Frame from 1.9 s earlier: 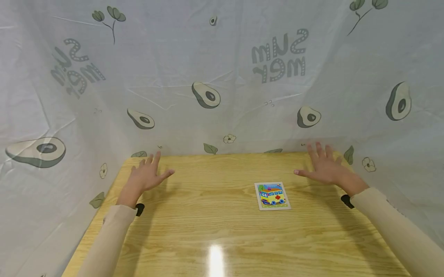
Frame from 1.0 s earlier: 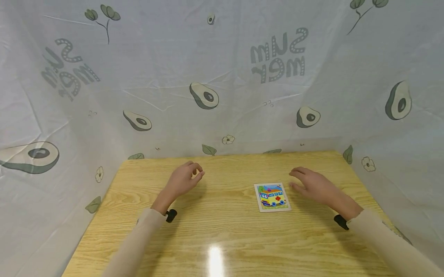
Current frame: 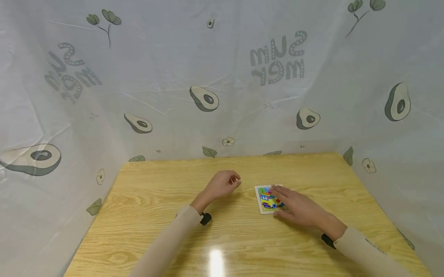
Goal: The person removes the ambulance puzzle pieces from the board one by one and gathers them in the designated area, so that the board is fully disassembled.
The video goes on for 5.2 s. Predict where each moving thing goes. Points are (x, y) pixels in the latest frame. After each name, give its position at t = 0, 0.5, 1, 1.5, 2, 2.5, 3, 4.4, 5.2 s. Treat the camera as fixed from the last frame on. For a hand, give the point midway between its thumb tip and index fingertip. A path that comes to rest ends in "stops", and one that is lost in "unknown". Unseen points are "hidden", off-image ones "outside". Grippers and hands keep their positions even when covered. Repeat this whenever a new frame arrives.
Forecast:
left hand: (245, 182) (255, 187) (258, 189) (263, 189) (266, 191) (267, 192) (267, 192) (265, 190) (259, 186)

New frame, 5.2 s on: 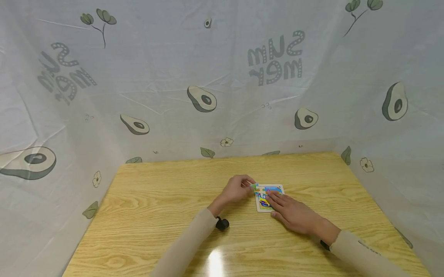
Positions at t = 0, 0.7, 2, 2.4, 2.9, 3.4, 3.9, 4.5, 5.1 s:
green and blue corner puzzle piece: (255, 188) (230, 183) (197, 190) stops
left hand: (258, 186) (233, 183) (200, 187) (200, 187) (200, 188) (200, 190) (201, 185) (222, 175) (251, 179)

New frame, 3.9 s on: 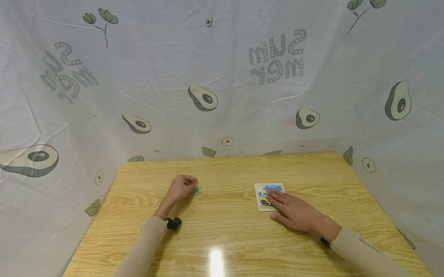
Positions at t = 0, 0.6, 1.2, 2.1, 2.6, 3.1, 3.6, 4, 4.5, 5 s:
left hand: (202, 184) (223, 175) (252, 178) (267, 188) (268, 193) (269, 192) (269, 192) (271, 186) stops

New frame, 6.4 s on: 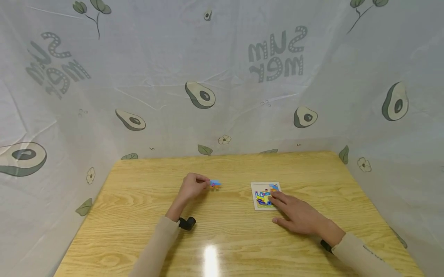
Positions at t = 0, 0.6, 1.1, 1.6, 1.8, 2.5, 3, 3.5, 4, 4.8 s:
blue and red edge puzzle piece: (215, 184) (207, 187) stops
left hand: (214, 182) (207, 186) (206, 187) (207, 188) (207, 188) (210, 188) (209, 188) (212, 178) (237, 174) (267, 186)

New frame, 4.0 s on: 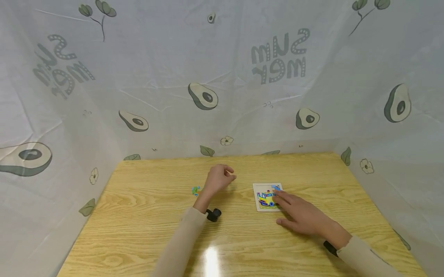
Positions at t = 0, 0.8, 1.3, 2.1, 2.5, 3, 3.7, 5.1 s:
left hand: (239, 175) (269, 187) (276, 189) (279, 192) (281, 190) (279, 189) (279, 188) (278, 181)

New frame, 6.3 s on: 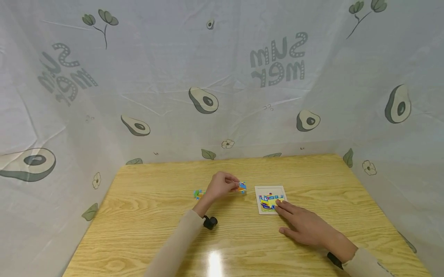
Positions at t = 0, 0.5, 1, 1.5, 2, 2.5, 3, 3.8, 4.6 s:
blue and orange corner puzzle piece: (242, 187) (230, 188) (226, 190) (225, 191) (225, 191) (226, 191) (225, 191) hidden (224, 192)
left hand: (243, 184) (232, 185) (228, 187) (227, 187) (227, 188) (229, 188) (228, 189) (245, 183) (267, 200)

